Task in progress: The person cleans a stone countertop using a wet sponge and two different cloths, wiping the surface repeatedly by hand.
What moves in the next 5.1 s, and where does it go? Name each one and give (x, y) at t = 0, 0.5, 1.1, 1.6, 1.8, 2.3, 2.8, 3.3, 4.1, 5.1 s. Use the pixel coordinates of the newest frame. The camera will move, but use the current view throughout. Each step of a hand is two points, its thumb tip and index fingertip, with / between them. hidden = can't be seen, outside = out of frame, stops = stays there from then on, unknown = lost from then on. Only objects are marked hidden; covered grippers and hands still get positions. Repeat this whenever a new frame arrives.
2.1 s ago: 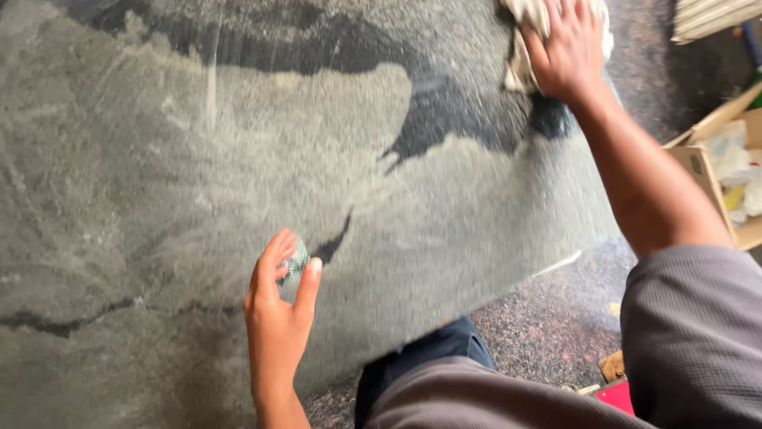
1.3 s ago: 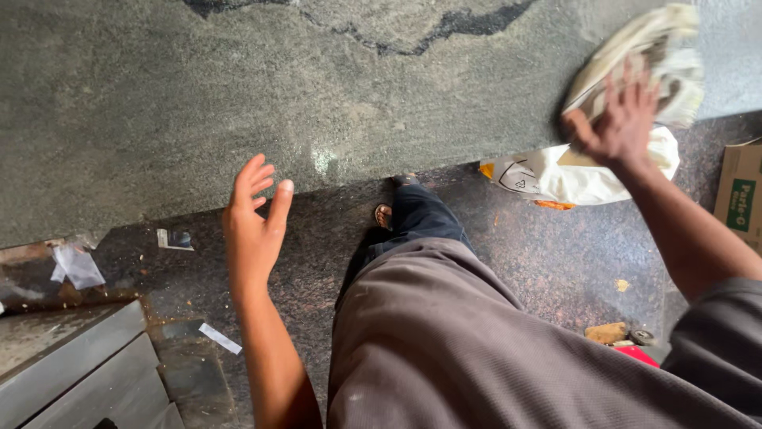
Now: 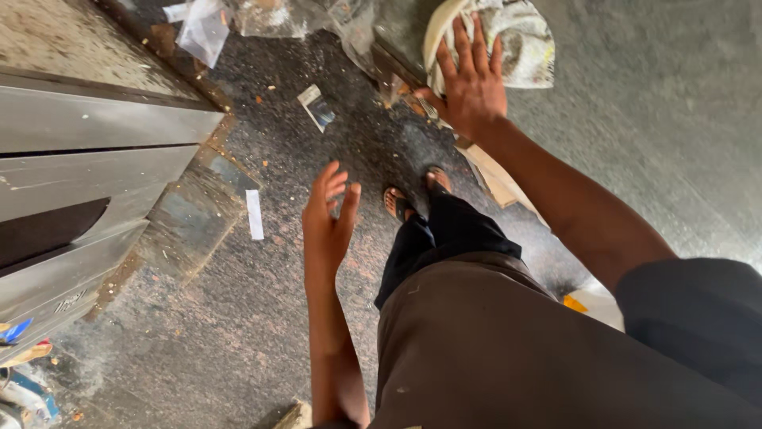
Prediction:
off-white cloth with black lettering: (494, 42) outside outside outside outside outside (567, 46) (539, 57) (511, 1) (676, 271)
left hand: (357, 186)/(335, 162) (224, 124)/(194, 96) outside outside outside outside outside/(620, 3) outside outside (582, 64)/(580, 55)
right hand: (415, 93)/(438, 34) outside outside outside outside (396, 85)/(440, 34) (604, 123)/(598, 91) (607, 108)/(613, 105) (547, 21)/outside (702, 295)/(705, 274)

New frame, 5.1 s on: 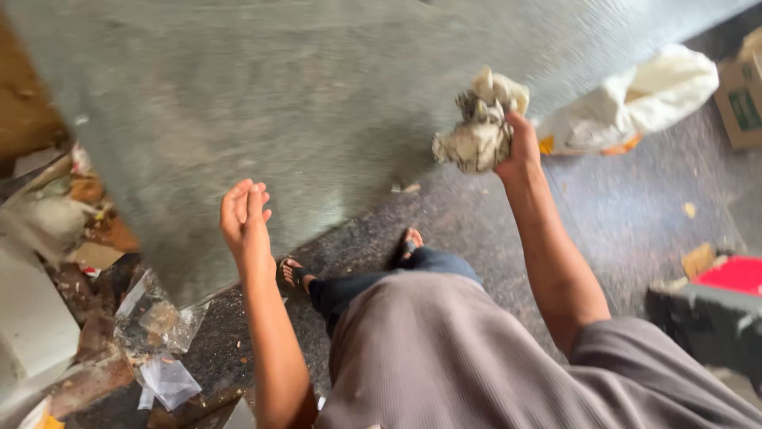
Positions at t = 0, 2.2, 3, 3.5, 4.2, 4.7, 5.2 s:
off-white cloth with black lettering: (481, 123) hidden (345, 78) (205, 172) outside outside outside
left hand: (254, 191)/(251, 184) (520, 26)/(509, 27) (172, 288)/(152, 307) (179, 286)/(161, 301) (411, 16)/(385, 8) (465, 8)/(439, 0) (366, 55)/(340, 58)

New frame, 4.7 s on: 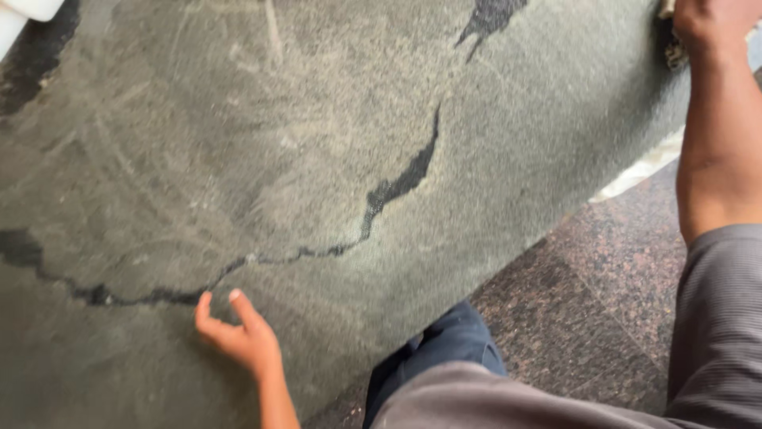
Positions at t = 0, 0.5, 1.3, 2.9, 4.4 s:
off-white cloth with black lettering: (447, 108) (509, 7) (106, 353) outside (61, 384)
left hand: (235, 294)/(204, 298) (166, 351)/(140, 368) outside (188, 342)/(161, 357) outside

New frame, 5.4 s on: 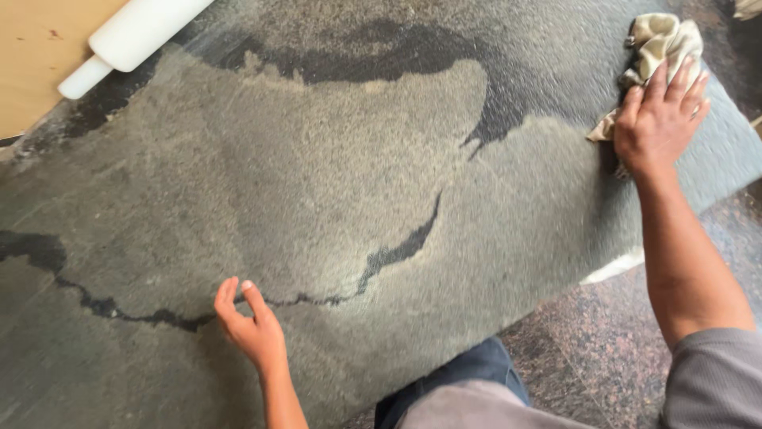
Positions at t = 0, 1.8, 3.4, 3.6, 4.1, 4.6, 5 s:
off-white cloth with black lettering: (657, 60) (9, 361) hidden hidden hidden (201, 91) outside
left hand: (246, 283)/(226, 279) outside (223, 230)/(188, 232) (224, 225)/(189, 228) (219, 224)/(175, 226) (61, 417)/(29, 428) outside
right hand: (630, 87)/(663, 59) outside unknown

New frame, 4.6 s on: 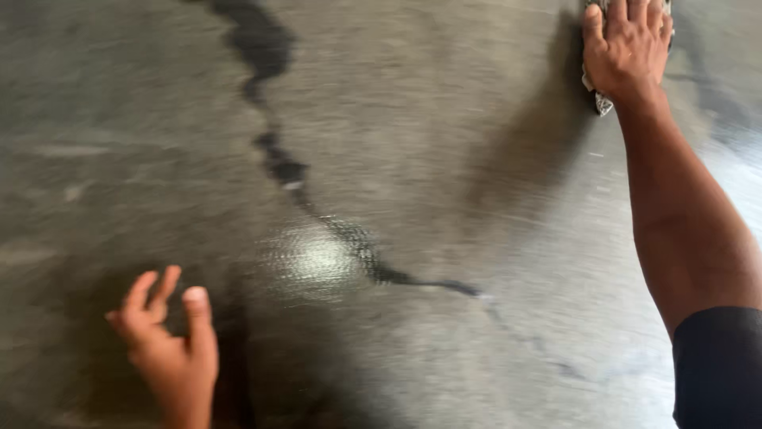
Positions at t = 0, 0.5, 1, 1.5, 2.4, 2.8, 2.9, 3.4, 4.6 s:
off-white cloth with black lettering: (619, 54) outside outside outside outside (92, 97) (64, 155) (262, 413) (17, 395)
left hand: (213, 282)/(162, 266) outside unknown
right hand: (598, 14)/outside outside unknown

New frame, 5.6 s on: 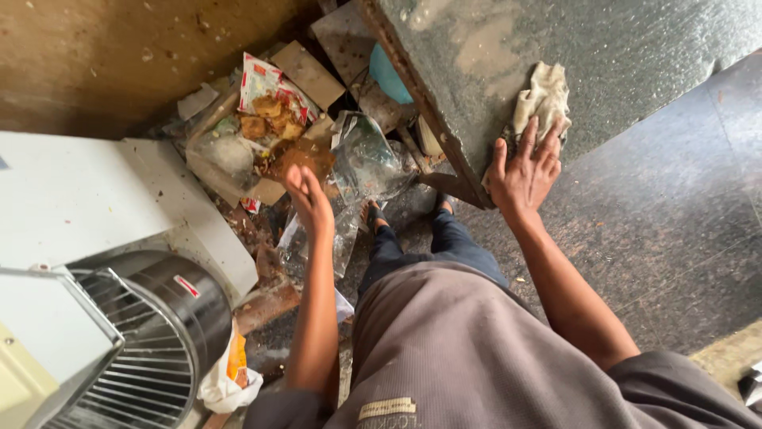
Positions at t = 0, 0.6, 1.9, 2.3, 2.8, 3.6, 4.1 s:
off-white cloth with black lettering: (539, 110) (548, 77) (214, 27) (166, 58) (201, 93) (198, 36) (160, 45)
left hand: (305, 170)/(292, 164) (301, 150)/(291, 150) (223, 251)/(226, 245) (225, 225)/(228, 218) (77, 167)/(72, 137) (203, 185)/(197, 177) (194, 120)/(185, 106)
right hand: (505, 142)/(539, 118) (498, 81)/(537, 58) outside (136, 12)/(114, 9) (156, 85)/(136, 95) outside outside

